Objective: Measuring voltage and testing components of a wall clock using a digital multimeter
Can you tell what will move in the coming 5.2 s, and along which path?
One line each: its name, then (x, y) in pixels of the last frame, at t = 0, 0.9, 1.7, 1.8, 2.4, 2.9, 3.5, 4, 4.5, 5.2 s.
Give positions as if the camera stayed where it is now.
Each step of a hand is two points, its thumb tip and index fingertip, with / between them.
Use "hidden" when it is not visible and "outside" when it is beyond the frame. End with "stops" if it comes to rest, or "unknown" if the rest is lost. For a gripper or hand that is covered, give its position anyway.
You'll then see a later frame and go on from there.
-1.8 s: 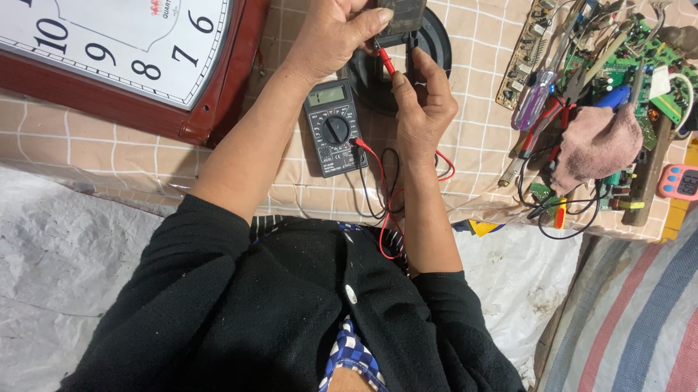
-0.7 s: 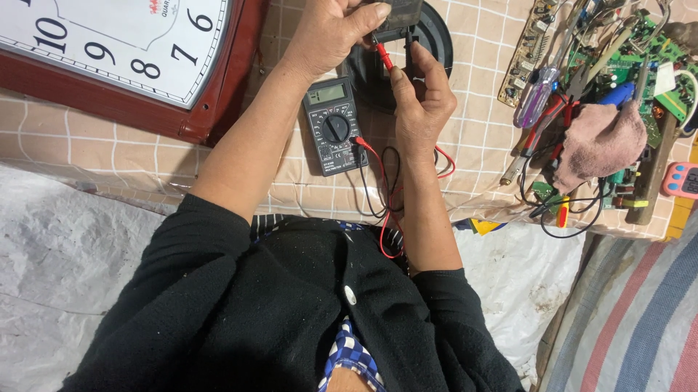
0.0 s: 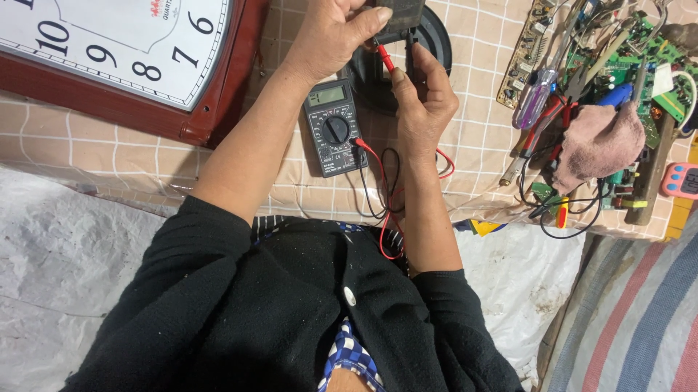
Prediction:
small black quartz clock movement: (400, 15) (384, 12) (380, 15) (380, 17) (376, 20) (375, 16) (373, 10) outside outside outside
red and black test probes: (397, 57) (467, 70) (467, 72) (468, 71) (466, 72) (462, 71) (460, 71) (461, 71) (427, 56) (391, 42)
left hand: (386, 12)/(382, 17) outside outside stops
right hand: (397, 70)/(418, 48) (469, 80)/(483, 67) (467, 80)/(487, 66) (465, 81)/(487, 66) (462, 81)/(485, 65) (459, 82)/(484, 65) (457, 83)/(481, 63) (457, 82)/(483, 63) (430, 67)/(454, 37) (393, 60)/(410, 35)

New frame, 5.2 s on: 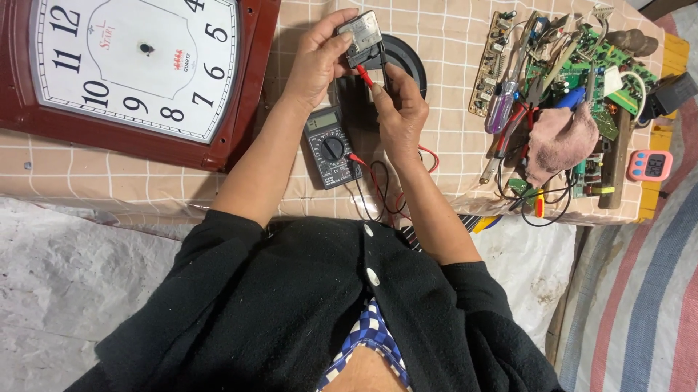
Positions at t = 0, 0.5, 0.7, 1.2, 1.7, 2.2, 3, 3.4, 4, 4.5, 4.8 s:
left hand: (353, 37)/(358, 14) (355, 39)/(361, 14) (357, 40)/(364, 16) (358, 41)/(366, 17) (354, 34)/(360, 16) (352, 32)/(369, 25) (354, 31)/(370, 25) (352, 34)/(367, 22) (356, 36)/(362, 8) (358, 38)/(368, 19) (360, 38)/(364, 18)

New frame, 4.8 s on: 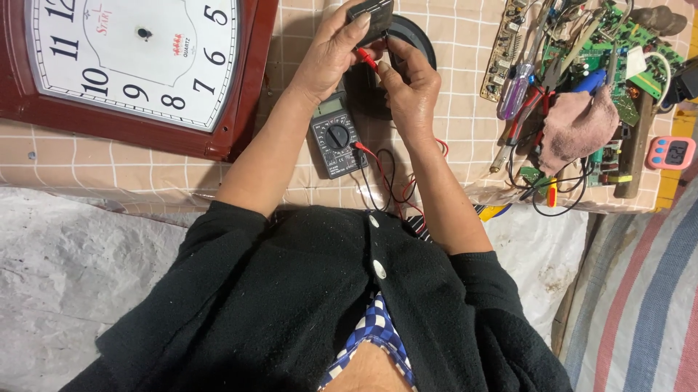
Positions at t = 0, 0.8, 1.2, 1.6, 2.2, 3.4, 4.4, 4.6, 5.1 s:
left hand: (365, 19)/outside (366, 19)/outside (371, 20)/(384, 6) stops

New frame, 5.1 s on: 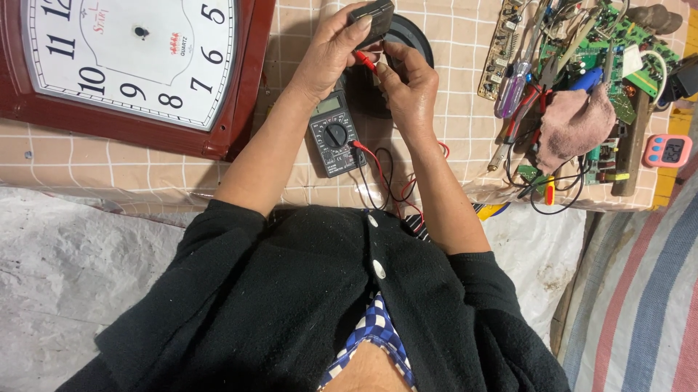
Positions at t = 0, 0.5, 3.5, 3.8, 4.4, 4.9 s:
small black quartz clock movement: (375, 22) (375, 21) (355, 36) (413, 56) (458, 76) (426, 71)
red and black test probes: (374, 59) (375, 58) (463, 84) (481, 96) stops
left hand: (369, 20)/(381, 6) (369, 21)/(381, 5) (332, 9)/(357, 8) (401, 43)/(410, 43) (332, 25)/(334, 11) (347, 40)/(347, 33)
right hand: (379, 64)/(384, 45) (379, 63)/(383, 46) (451, 82)/(472, 62) (384, 87)/(438, 36) (451, 90)/(461, 82) (426, 88)/(428, 78)

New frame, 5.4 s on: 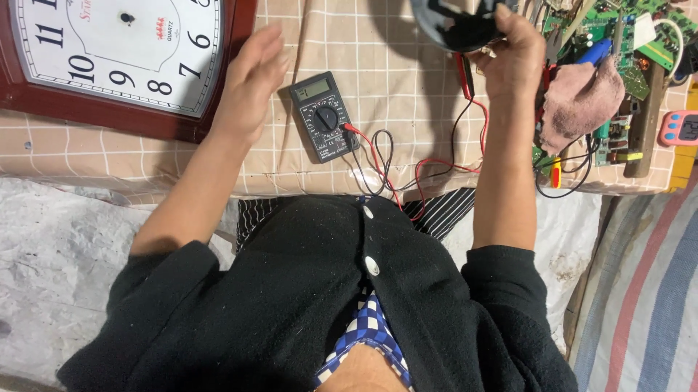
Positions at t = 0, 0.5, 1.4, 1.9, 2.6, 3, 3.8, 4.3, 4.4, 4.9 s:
small black quartz clock movement: (491, 33) (461, 52) (405, 87) (388, 95) (445, 64) (430, 64) stops
black digital multimeter: (324, 117) (324, 117) (333, 115) (338, 120) (367, 61) (362, 58) (361, 52) (354, 57) stops
left hand: (289, 52)/(284, 25) (284, 110)/(284, 89) (314, 105)/(314, 89) (324, 103)/(328, 98) (344, 27)/(353, 17) (335, 24)/(342, 26) (323, 21)/(344, 1) (315, 25)/(373, 29) (318, 30)/(376, 28) (322, 31)/(365, 11)
right hand: (498, 18)/(490, 19) (504, 16)/(502, 11) (402, 103)/(410, 80) (388, 110)/(382, 97) (423, 79)/(460, 45) (414, 81)/(454, 43) (344, 107)/(390, 49) (355, 103)/(389, 56) (373, 95)/(385, 67) (382, 85)/(383, 88)

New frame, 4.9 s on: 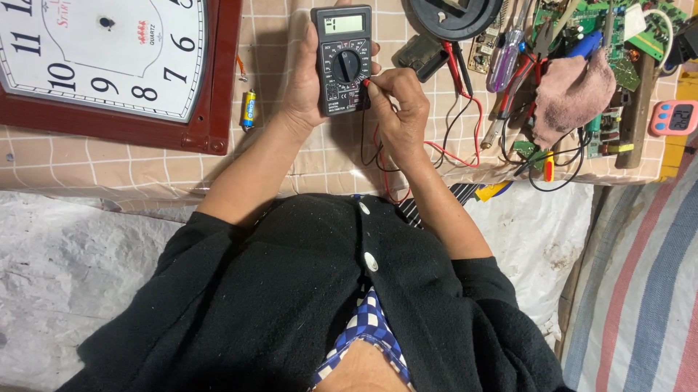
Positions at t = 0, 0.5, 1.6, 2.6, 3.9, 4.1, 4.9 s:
small black quartz clock movement: (420, 57) (420, 57) (420, 57) (420, 57) (416, 50) (397, 44) (343, 51)
black digital multimeter: (346, 62) (341, 57) (343, 62) (343, 62) (362, 76) stops
left hand: (308, 31)/(353, 8) (300, 25)/(358, 21) (304, 24)/(362, 24) (306, 23)/(363, 26) (340, 38)/(355, 27) (347, 40)/outside (322, 46)/(369, 33)
right hand: (372, 84)/(373, 88) (367, 95)/(373, 96) (368, 116)/(374, 97) (396, 104)/(402, 88) (399, 72)/(444, 25) (382, 69)/(427, 20) (330, 90)/(364, 34)

